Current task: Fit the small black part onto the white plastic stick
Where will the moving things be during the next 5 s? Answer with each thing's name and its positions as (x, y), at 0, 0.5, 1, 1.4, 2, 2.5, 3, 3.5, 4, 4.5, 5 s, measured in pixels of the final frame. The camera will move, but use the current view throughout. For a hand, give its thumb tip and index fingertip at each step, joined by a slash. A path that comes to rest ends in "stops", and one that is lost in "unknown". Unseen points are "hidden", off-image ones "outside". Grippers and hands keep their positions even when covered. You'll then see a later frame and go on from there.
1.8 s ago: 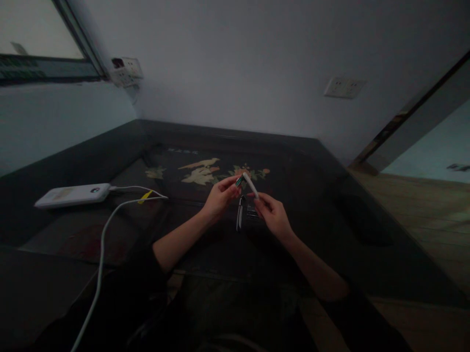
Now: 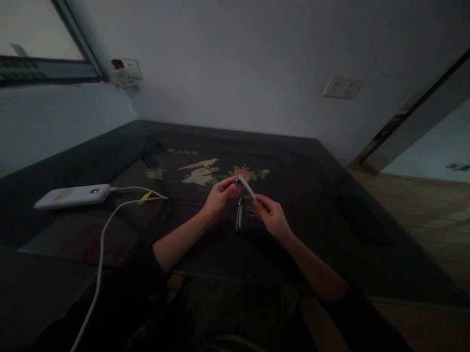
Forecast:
white plastic stick: (249, 191) (272, 191) (305, 184) (294, 220) (286, 225) (285, 235) stops
small black part: (237, 181) (236, 178) (244, 185) (247, 188) (249, 192) (251, 195) (253, 201) stops
left hand: (236, 186)/(242, 178) (233, 180)/(242, 178) (246, 190)/(247, 183) (249, 195)/(250, 186) (252, 201)/(253, 189) (256, 203)/(254, 190) (255, 209)/(254, 194) (255, 210)/(254, 195) stops
right hand: (252, 202)/(245, 199) (265, 192)/(261, 191) (281, 184)/(276, 187) (272, 204)/(276, 202) (270, 211)/(274, 209) (271, 196)/(273, 199) (254, 200)/(256, 206) (253, 202)/(255, 205) (256, 200)/(256, 205) (256, 202)/(258, 208) (254, 201)/(255, 203)

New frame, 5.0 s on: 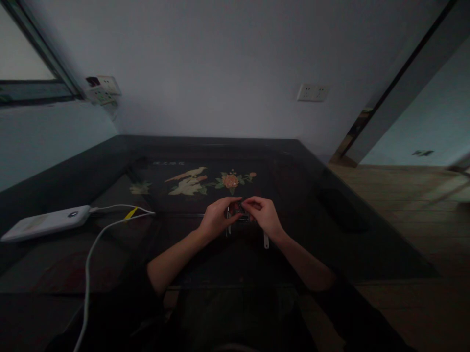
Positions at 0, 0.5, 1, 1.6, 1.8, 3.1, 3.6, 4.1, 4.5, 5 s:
left hand: (240, 214)/(241, 199) (240, 213)/(241, 201) (241, 214)/(241, 204) (242, 214)/(240, 208) (242, 213)/(240, 203) (237, 203)/(235, 202) (238, 207)/(237, 207) (235, 208)/(235, 208) (235, 228)/(236, 228) (234, 230)/(237, 231)
right hand: (241, 205)/(243, 207) (241, 204)/(244, 208) (240, 207)/(243, 210) (240, 210)/(242, 211) (242, 208)/(245, 208) (243, 207)/(245, 209) (242, 209)/(244, 211) (250, 202)/(248, 204) (245, 216)/(244, 215) (244, 218)/(243, 215)

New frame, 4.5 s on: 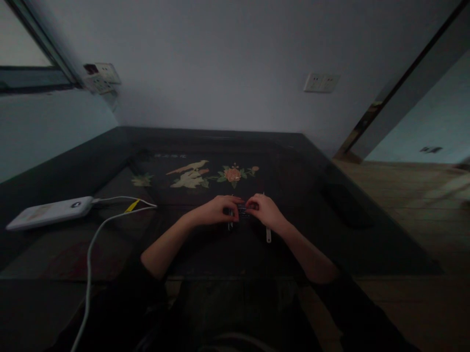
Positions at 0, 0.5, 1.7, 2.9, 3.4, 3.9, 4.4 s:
left hand: (237, 221)/(238, 221) (236, 224)/(239, 225) (236, 226)/(237, 227) (237, 225)/(237, 225) (238, 223)/(239, 224) (241, 210)/(241, 211) (246, 210)/(245, 210)

